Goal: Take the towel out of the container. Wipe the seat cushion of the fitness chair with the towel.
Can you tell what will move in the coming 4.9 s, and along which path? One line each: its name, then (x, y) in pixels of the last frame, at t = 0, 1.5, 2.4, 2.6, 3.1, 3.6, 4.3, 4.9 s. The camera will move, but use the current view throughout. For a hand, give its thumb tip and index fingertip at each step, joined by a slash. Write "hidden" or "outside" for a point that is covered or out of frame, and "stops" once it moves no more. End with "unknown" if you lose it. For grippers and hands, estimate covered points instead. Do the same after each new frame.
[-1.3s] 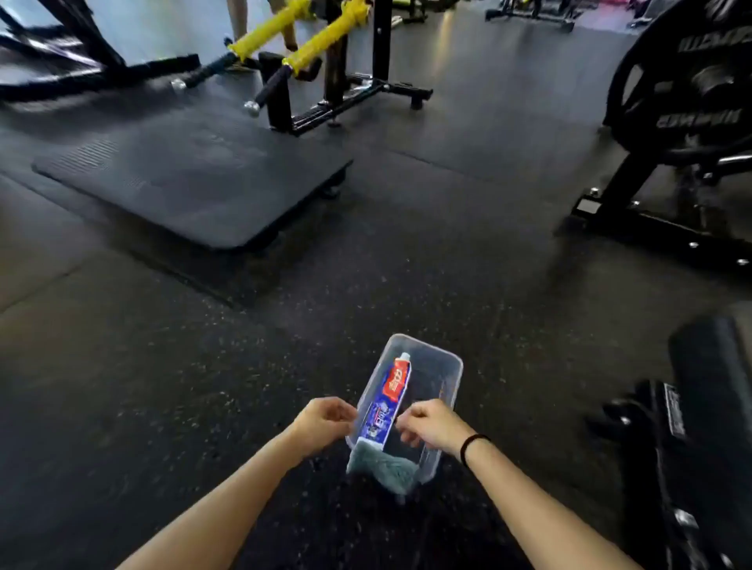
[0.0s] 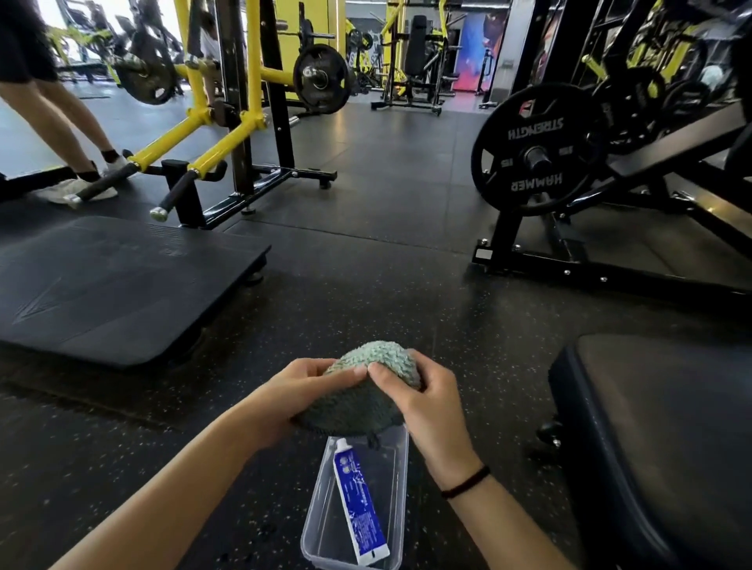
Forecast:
green towel: (362, 388) (679, 334) outside outside outside outside outside outside
left hand: (372, 375)/(374, 377) (689, 376)/(633, 316) (733, 402)/(706, 355) outside/(733, 377) outside/(715, 411) outside outside/(710, 385) outside
right hand: (369, 361)/(372, 365) (623, 321)/(617, 294) outside outside outside outside outside outside

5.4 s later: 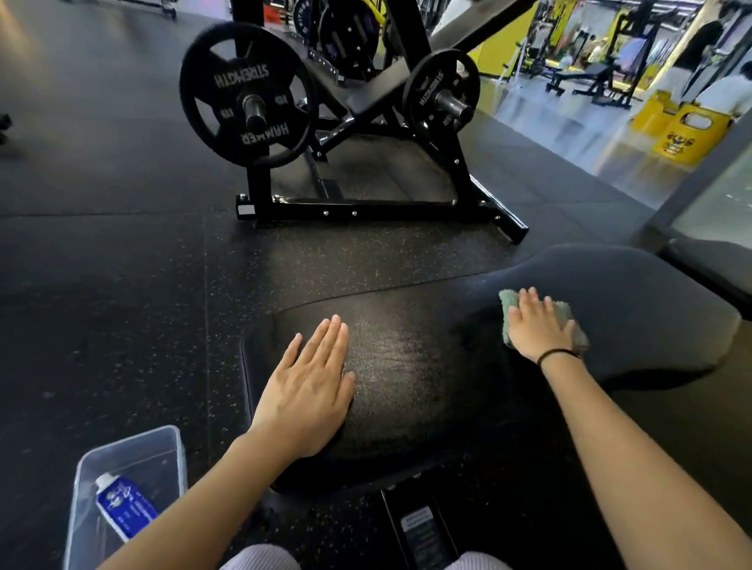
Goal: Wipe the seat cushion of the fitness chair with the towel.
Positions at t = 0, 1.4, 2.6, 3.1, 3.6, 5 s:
green towel: (541, 322) (396, 369) (487, 313) (529, 362) (549, 372) (570, 275)
left hand: (349, 371)/(343, 314) (347, 368)/(344, 315) (491, 331)/(469, 293) (489, 335)/(465, 295) stops
right hand: (518, 307)/(524, 289) (358, 357)/(365, 322) (476, 315)/(450, 296) (516, 365)/(482, 352) (532, 376)/(496, 363) (547, 267)/(545, 250)

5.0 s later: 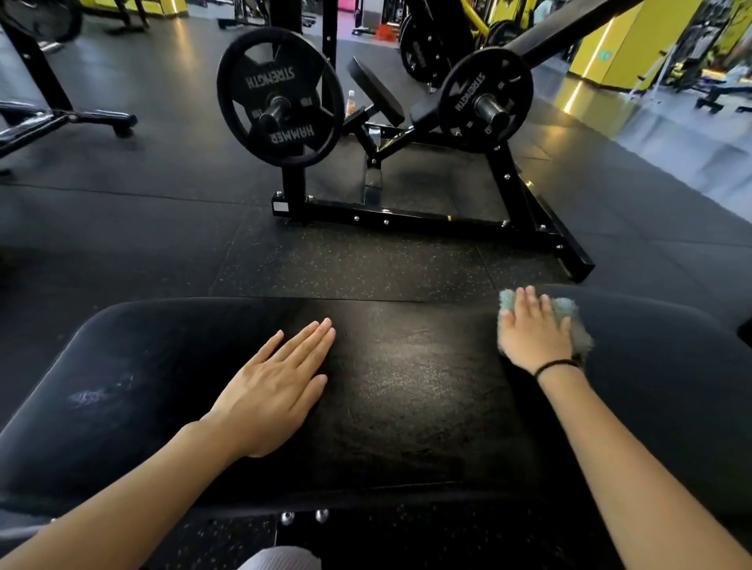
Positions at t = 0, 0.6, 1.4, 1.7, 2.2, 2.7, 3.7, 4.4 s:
green towel: (544, 326) (568, 350) (370, 385) (593, 381) (387, 307) (441, 317) (575, 454) (597, 359)
left hand: (325, 375)/(332, 320) (320, 376)/(334, 320) (315, 380)/(335, 324) (316, 377)/(333, 319) (318, 372)/(330, 315) (319, 370)/(330, 314) (494, 399)/(497, 349) (562, 374)/(544, 322)
right hand: (509, 309)/(521, 287) (537, 332)/(551, 310) (319, 394)/(331, 343) (565, 357)/(574, 332) (353, 293)/(357, 268) (409, 303)/(408, 277) (544, 441)/(535, 382) (566, 359)/(537, 321)

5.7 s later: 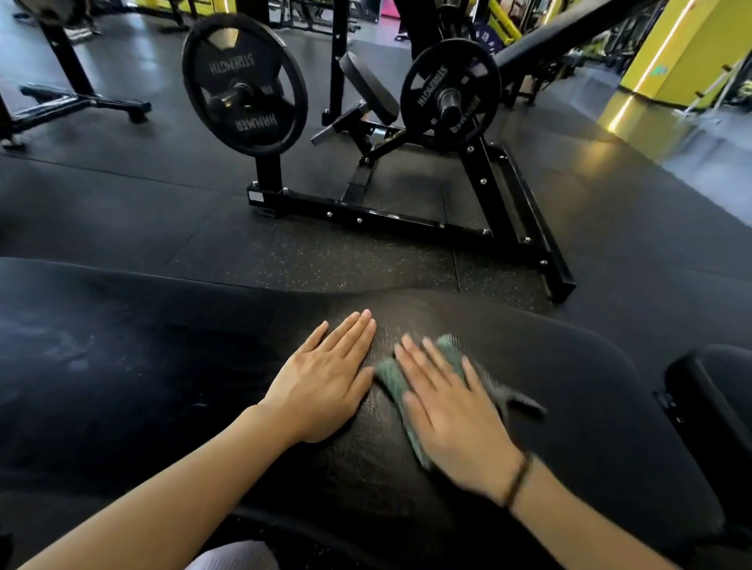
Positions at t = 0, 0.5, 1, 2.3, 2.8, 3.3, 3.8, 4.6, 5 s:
green towel: (441, 394) (476, 487) (438, 327) (457, 477) (413, 442) (654, 444) (652, 478) (566, 416) (554, 401)
left hand: (371, 365)/(375, 309) (367, 367)/(375, 309) (371, 368)/(377, 310) (373, 372)/(380, 313) (372, 373)/(379, 314) (374, 373)/(381, 315) (385, 387)/(392, 322) (499, 406)/(503, 348) (500, 413)/(501, 349)
right hand: (402, 386)/(395, 342) (415, 495)/(417, 436) (399, 321)/(400, 291) (417, 493)/(408, 433) (361, 440)/(374, 397) (600, 407)/(611, 378) (621, 475)/(613, 419) (525, 412)/(505, 364) (508, 396)/(500, 351)

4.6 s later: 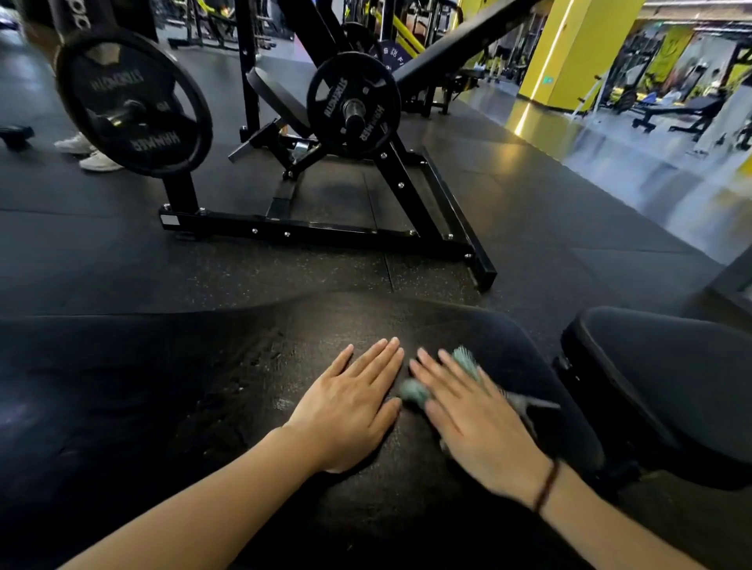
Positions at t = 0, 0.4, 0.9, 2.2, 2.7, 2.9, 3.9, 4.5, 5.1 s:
green towel: (462, 391) (453, 380) (437, 322) (486, 445) (466, 498) (484, 389) (524, 335) (389, 297) (424, 304)
left hand: (401, 394)/(405, 338) (399, 400)/(403, 339) (401, 399)/(407, 338) (406, 394)/(406, 338) (404, 396)/(403, 341) (397, 402)/(404, 339) (404, 399)/(397, 362) (413, 393)/(419, 336) (405, 376)/(392, 320)
right hand: (424, 395)/(407, 352) (410, 382)/(404, 341) (406, 316)/(403, 291) (440, 452)/(424, 412) (425, 510)/(410, 451) (460, 384)/(459, 346) (524, 331)/(533, 332) (389, 284)/(386, 291) (317, 282)/(327, 290)

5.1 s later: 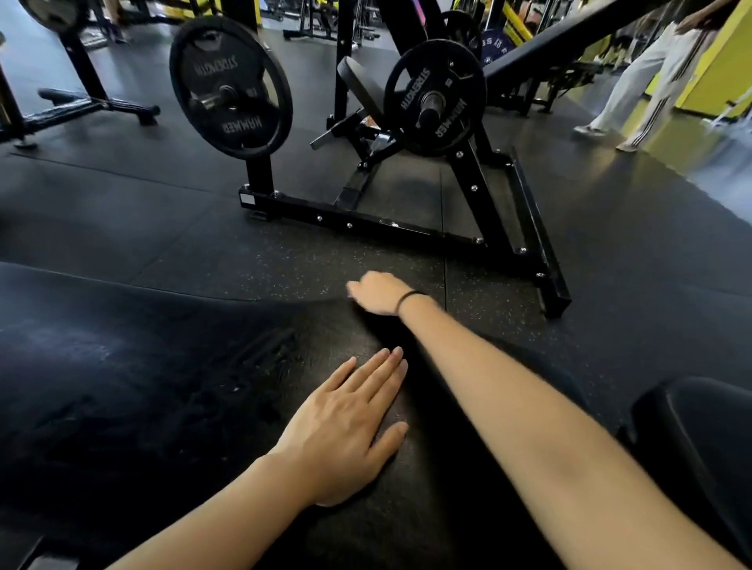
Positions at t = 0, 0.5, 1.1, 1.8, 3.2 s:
green towel: (461, 331) (494, 343) (525, 357) (595, 409) (623, 495)
left hand: (410, 417)/(410, 348) (408, 415)/(408, 348) (413, 433)/(415, 350) (431, 421)/(418, 387) (562, 441)/(567, 376)
right hand: (348, 285)/(360, 294) (477, 321)/(475, 349) (516, 334)/(502, 339) (602, 402)/(590, 389) (614, 494)/(608, 456)

